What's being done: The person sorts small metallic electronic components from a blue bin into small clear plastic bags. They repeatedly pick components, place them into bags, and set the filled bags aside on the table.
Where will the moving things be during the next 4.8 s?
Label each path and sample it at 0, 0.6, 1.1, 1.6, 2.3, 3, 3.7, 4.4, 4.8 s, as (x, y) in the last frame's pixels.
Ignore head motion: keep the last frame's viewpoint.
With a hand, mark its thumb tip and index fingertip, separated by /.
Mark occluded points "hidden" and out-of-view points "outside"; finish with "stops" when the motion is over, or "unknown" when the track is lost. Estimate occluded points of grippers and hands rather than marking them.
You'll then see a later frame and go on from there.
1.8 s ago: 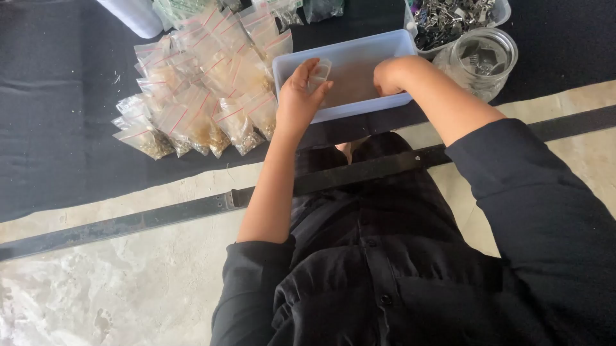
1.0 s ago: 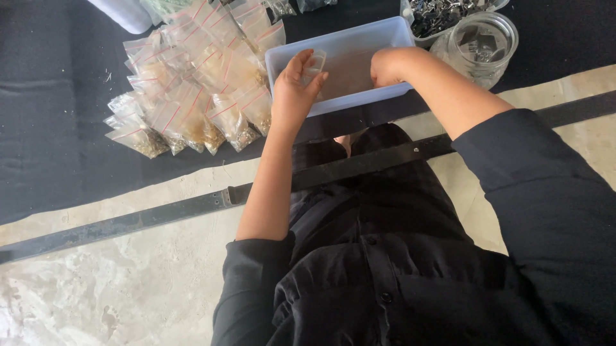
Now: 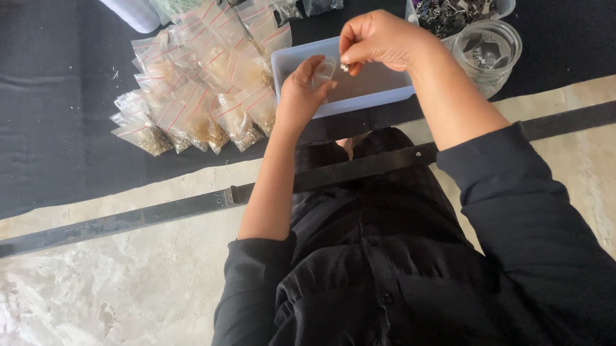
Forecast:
small clear zip bag with metal bits: (323, 73) (323, 76) (326, 78) (332, 100) (306, 74) (302, 80) (302, 75) (298, 57) (298, 55)
left hand: (334, 84)/(324, 58) (334, 84)/(326, 60) (336, 91)/(326, 65) (341, 113)/(333, 89) (308, 75)/(296, 55) (304, 76)/(294, 63) (306, 72)/(295, 58) (303, 54)/(293, 41) (302, 53)/(289, 37)
right hand: (342, 61)/(343, 57) (331, 63)/(325, 64) (390, 71)/(379, 73) (389, 88)/(384, 88) (386, 85)/(388, 93) (381, 102)/(375, 98) (376, 99)/(383, 100) (377, 77)/(375, 80) (388, 75)/(378, 86)

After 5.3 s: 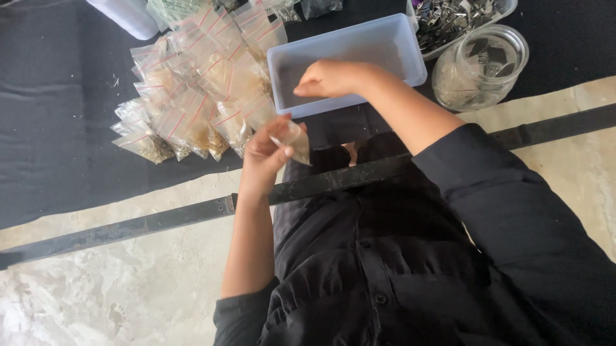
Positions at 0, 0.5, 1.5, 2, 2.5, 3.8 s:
small clear zip bag with metal bits: (295, 142) (307, 167) stops
left hand: (292, 149)/(288, 117) (310, 175)/(305, 143) (308, 174)/(308, 148) stops
right hand: (296, 92)/(302, 95) (270, 98)/(294, 111) (281, 91)/(313, 108) (352, 83)/(384, 90) (385, 86)/(398, 86) (396, 84)/(390, 89)

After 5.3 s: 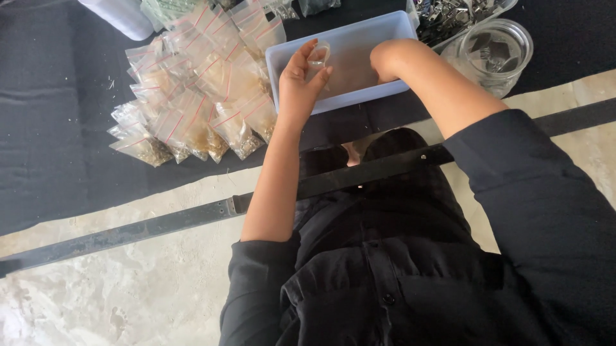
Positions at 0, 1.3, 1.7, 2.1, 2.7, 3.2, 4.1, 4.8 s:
small clear zip bag with metal bits: (319, 62) (323, 61) (325, 65) (324, 64) (323, 64) (327, 64) (332, 77) outside
left hand: (329, 69)/(316, 42) (332, 70)/(321, 42) (336, 73)/(325, 44) (333, 73)/(322, 46) (334, 74)/(322, 46) (336, 75)/(324, 45) (340, 93)/(352, 86) (323, 159)/(325, 143)
right hand: (381, 84)/(387, 79) (388, 71)/(394, 80) (337, 46)/(338, 52) (379, 79)/(392, 78) (386, 77)/(394, 83) (347, 43)/(343, 46) (342, 68)/(339, 33) outside

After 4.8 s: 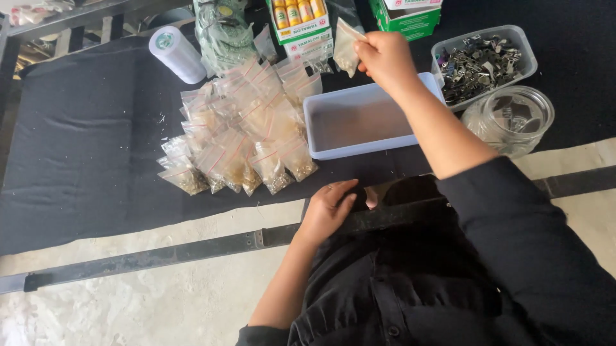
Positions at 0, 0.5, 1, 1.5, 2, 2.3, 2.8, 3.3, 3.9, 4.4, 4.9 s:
small clear zip bag with metal bits: (347, 47) (323, 75) (319, 85) stops
clear tub of dark metal parts: (483, 65) (483, 65) (483, 65) (483, 65) (477, 72) (477, 70) (487, 65) (509, 44) (404, 86) (364, 120) (361, 124)
left hand: (353, 197)/(355, 182) (354, 196)/(356, 183) (355, 194)/(358, 182) (359, 192)/(363, 181) (444, 83)/(428, 85) (432, 75)/(427, 86) (433, 68)/(434, 75) (448, 37)/(435, 40) (342, 80)/(334, 95) (316, 119)/(311, 136) (318, 124)/(307, 134)
right hand: (358, 45)/(359, 59) (342, 73)/(341, 77) (503, 58)/(513, 72) (556, 54)/(551, 49) (514, 63)/(505, 66) (520, 61)/(509, 67) (534, 60)/(524, 61) (562, 40)/(551, 42) (455, 80)/(445, 72) (405, 118)/(405, 107) (400, 130)/(395, 124)

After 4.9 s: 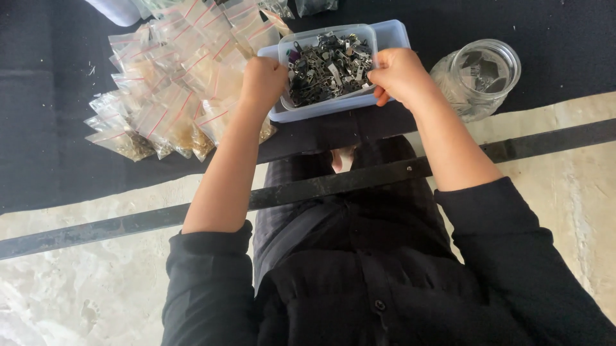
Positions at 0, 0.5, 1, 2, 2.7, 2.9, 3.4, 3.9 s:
left hand: (281, 68)/(267, 79) (296, 70)/(281, 35) (314, 167)/(305, 144) stops
right hand: (371, 75)/(366, 68) (430, 24)/(421, 28) (419, 68)/(431, 54) (410, 52)/(419, 61) (423, 43)/(425, 49) (428, 29)/(429, 36) (410, 18)/(409, 24) (415, 59)/(433, 63)

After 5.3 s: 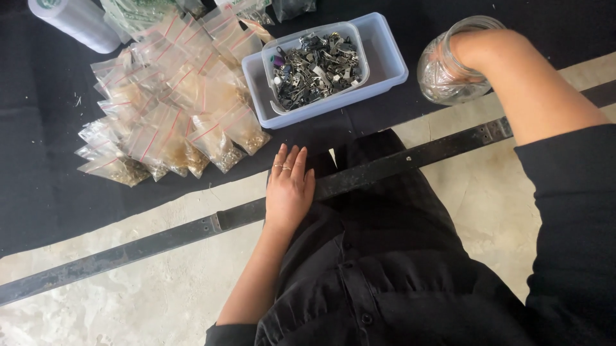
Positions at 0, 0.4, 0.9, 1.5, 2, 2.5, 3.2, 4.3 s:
empty clear zip bag: hidden (456, 62) (477, 45) (471, 46) (475, 42) (447, 76) (323, 162) (332, 169)
left hand: (310, 169)/(303, 150) (309, 168)/(304, 150) (310, 169)/(304, 151) (313, 172)/(307, 153) (312, 173)/(308, 154) (330, 166)/(320, 139) (326, 170)/(320, 169) (331, 198)/(320, 159)
right hand: (452, 76)/(439, 58) (471, 52)/(467, 60) (499, 38)/(503, 28) (483, 45)/(497, 51) (500, 45)/(502, 46) (461, 78)/(464, 79) (354, 151)/(351, 136) (357, 155)/(354, 151)

